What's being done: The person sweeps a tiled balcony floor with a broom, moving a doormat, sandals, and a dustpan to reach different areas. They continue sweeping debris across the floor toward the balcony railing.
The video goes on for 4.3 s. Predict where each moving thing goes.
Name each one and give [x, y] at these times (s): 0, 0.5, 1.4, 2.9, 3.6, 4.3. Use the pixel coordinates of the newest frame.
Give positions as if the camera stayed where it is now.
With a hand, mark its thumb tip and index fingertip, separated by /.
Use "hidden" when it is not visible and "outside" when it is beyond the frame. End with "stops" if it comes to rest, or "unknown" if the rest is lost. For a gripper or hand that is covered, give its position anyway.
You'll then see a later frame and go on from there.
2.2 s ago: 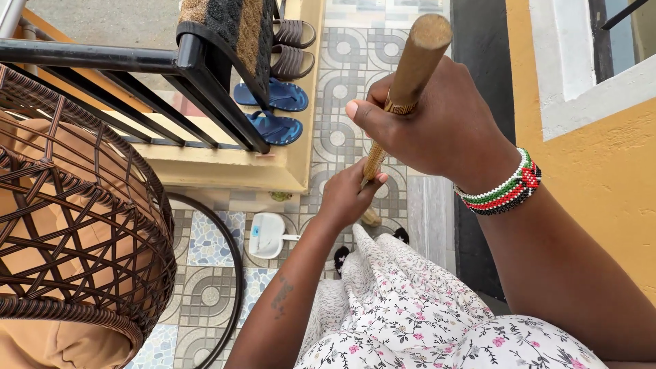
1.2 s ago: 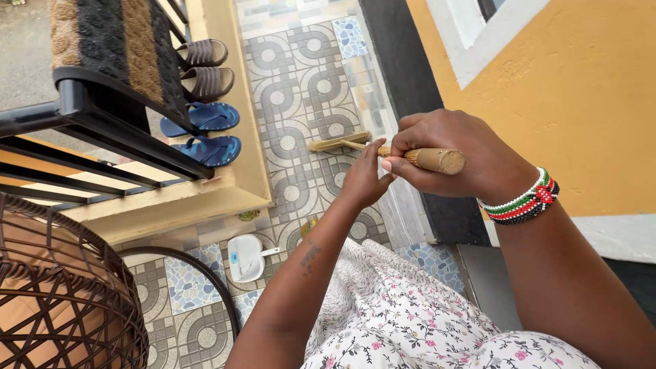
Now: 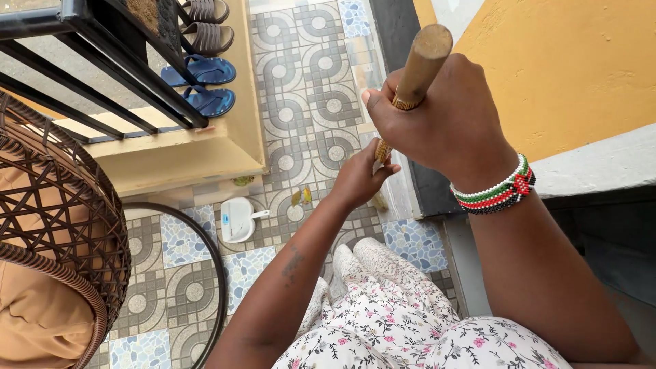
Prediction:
wooden-handled broom: [382, 152] [330, 147] [286, 139] [261, 130] [312, 148] [272, 132]
left hand: [400, 166]/[384, 154] [344, 160]/[329, 143] [308, 150]/[295, 129] [288, 144]/[285, 127] [347, 161]/[332, 148] [290, 146]/[278, 137]
right hand: [371, 94]/[397, 117] [299, 70]/[334, 97] [238, 91]/[272, 92] [209, 90]/[227, 63] [279, 99]/[278, 59] [268, 99]/[267, 60]

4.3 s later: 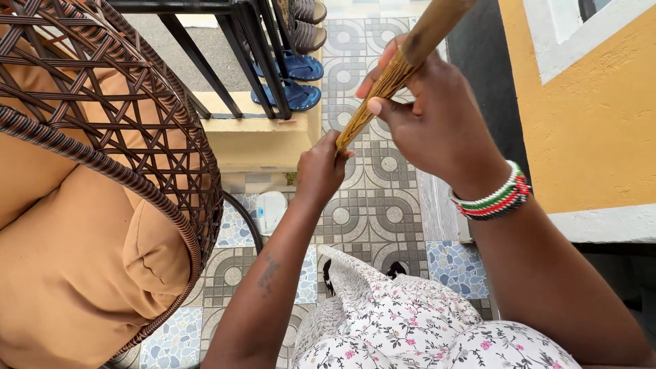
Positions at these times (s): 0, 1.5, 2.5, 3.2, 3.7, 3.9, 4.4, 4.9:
wooden-handled broom: [348, 133] [490, 72] outside outside outside outside outside outside
left hand: [351, 150]/[340, 141] [465, 98]/[464, 75] [448, 3]/outside outside outside outside outside outside
right hand: [371, 98]/[379, 62] [541, 54]/[556, 12] outside outside outside outside outside outside

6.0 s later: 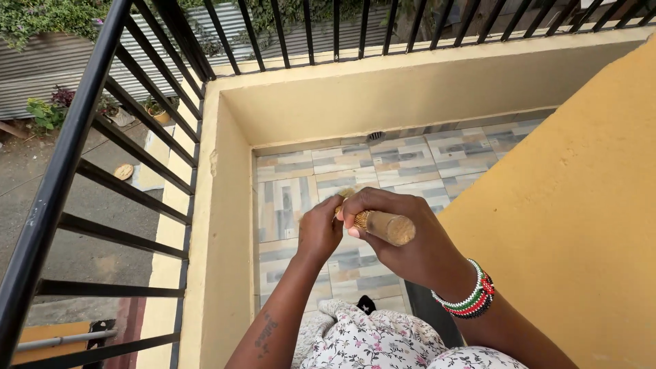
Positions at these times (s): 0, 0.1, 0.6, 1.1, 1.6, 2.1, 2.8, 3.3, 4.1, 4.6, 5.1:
wooden-handled broom: [357, 218] [363, 214] [414, 181] [441, 175] [418, 190] [400, 165] [350, 143] [330, 152] [402, 127] [328, 137] [347, 139]
left hand: [339, 217]/[342, 204] [345, 209]/[350, 196] [402, 188]/[410, 180] [427, 181]/[437, 180] [412, 208]/[420, 198] [395, 176]/[405, 165] [353, 154]/[353, 141] [324, 165]/[328, 151] [388, 141]/[384, 135] [316, 150]/[311, 143] [351, 149]/[346, 141]
right hand: [349, 234]/[350, 223] [364, 225]/[360, 214] [439, 196]/[444, 192] [452, 191]/[459, 181] [416, 190]/[425, 193] [393, 152]/[399, 149] [335, 123]/[341, 119] [321, 142]/[327, 136] [427, 104]/[451, 111] [347, 125]/[367, 123] [358, 133]/[370, 129]

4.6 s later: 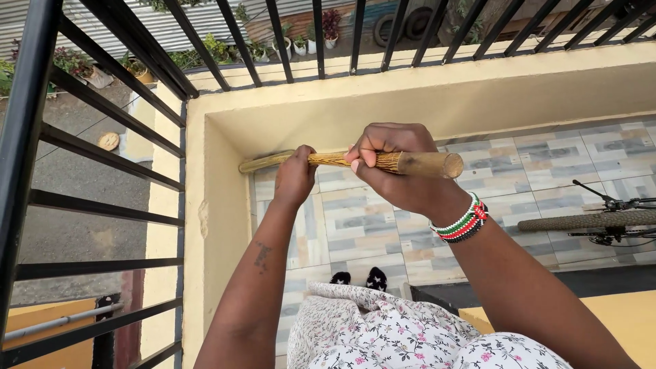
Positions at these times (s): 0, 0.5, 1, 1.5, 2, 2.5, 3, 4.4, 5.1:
wooden-handled broom: [330, 159] [351, 167] [287, 177] [282, 175] [268, 172] [263, 174] [284, 197] [279, 168] [289, 215]
left hand: [316, 162]/[312, 154] [355, 165]/[350, 157] [298, 161]/[300, 157] [303, 175]/[295, 165] [290, 166]/[285, 163] [287, 159]/[275, 142] [303, 202]/[295, 197] [296, 169]/[281, 162] [306, 216]/[291, 209]
right hand: [352, 163]/[378, 166] [365, 185]/[381, 184] [259, 188]/[268, 181] [241, 160]/[246, 148] [221, 154]/[227, 147] [212, 172]/[224, 169] [226, 152]/[258, 139] [293, 86]/[303, 90] [267, 146]/[275, 110]

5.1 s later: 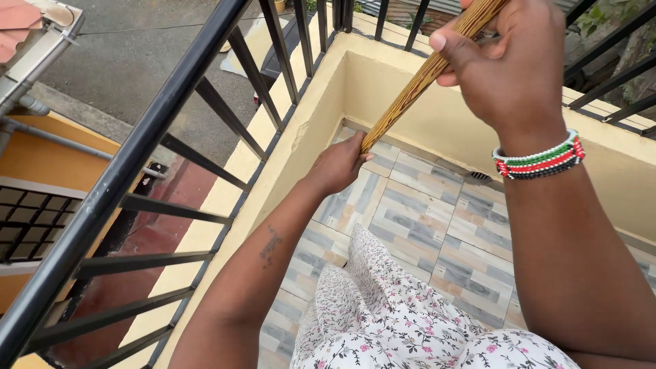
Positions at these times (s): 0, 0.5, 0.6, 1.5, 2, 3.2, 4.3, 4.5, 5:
wooden-handled broom: [377, 131] [378, 130] [366, 154] [324, 196] [305, 219] [259, 251] [441, 241] [494, 252] [464, 254]
left hand: [372, 155]/[361, 145] [370, 143]/[363, 133] [360, 164]/[349, 159] [324, 213]/[316, 201] [313, 225]/[306, 209] [282, 255]/[271, 244] [443, 238]/[441, 217] [486, 250]/[489, 232] [463, 253]/[466, 244]
right hand: [437, 31]/[458, 8] [461, 58]/[461, 50] [433, 72]/[445, 71] [354, 136]/[372, 119] [345, 181]/[345, 155] [211, 224]/[230, 198] [453, 266]/[476, 248] [524, 280]/[552, 274] [470, 260]/[488, 269]

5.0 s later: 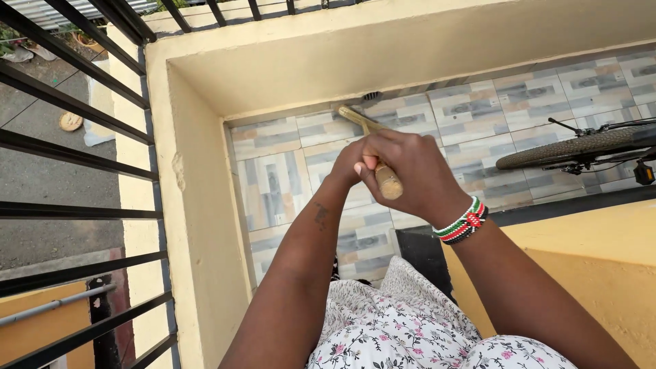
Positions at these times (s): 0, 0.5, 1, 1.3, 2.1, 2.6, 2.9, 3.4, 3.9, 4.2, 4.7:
wooden-handled broom: [375, 159] [282, 151] [215, 122] [231, 98] [243, 139] [295, 143] [334, 139] [303, 169] [248, 171] [235, 177] [239, 198]
left hand: [387, 156]/[387, 146] [303, 145]/[299, 143] [258, 127]/[251, 119] [253, 105]/[249, 101] [269, 147]/[261, 146] [309, 147]/[297, 124] [350, 153]/[339, 127] [326, 169]/[315, 169] [279, 160]/[276, 143] [263, 172]/[262, 160] [265, 199]/[255, 193]
right hand: [359, 166]/[377, 165] [282, 157]/[277, 147] [215, 127]/[212, 120] [177, 59]/[177, 48] [182, 87]/[190, 69] [305, 170]/[294, 165] [334, 158]/[334, 158] [279, 122]/[285, 118] [245, 204]/[236, 205] [229, 204]/[228, 212] [172, 168]/[172, 159]

